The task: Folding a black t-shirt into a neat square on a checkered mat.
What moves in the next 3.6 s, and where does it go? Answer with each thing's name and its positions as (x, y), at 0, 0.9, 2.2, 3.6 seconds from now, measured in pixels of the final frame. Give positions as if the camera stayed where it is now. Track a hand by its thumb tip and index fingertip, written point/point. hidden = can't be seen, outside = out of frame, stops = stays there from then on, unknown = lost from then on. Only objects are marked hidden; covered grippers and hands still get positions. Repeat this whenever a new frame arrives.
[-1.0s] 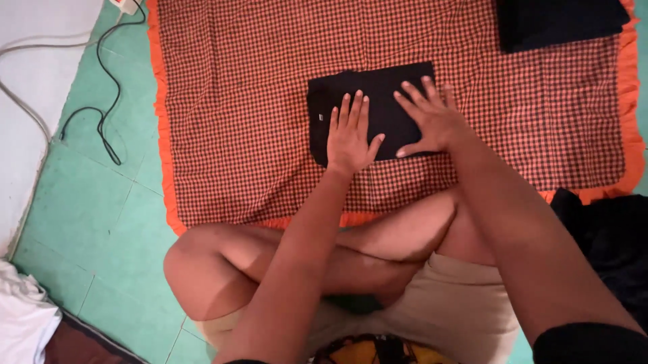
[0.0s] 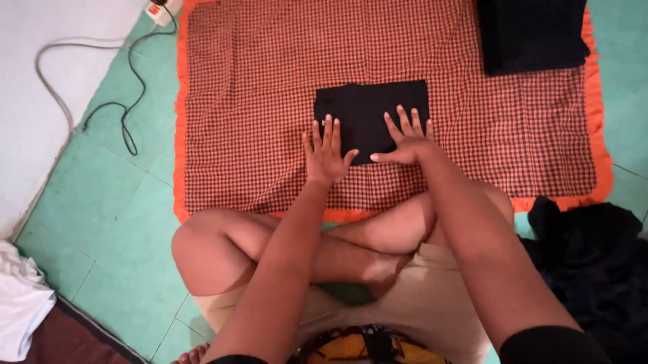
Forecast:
folded black t-shirt: (372, 121) (372, 119) (381, 118) (527, 78)
left hand: (357, 150)/(336, 120) (354, 150)/(333, 122) (342, 130)/(313, 125) (482, 35)/(472, 38)
right hand: (371, 156)/(388, 114) (414, 135)/(413, 146) (342, 107)/(329, 82) (582, 43)/(588, 31)

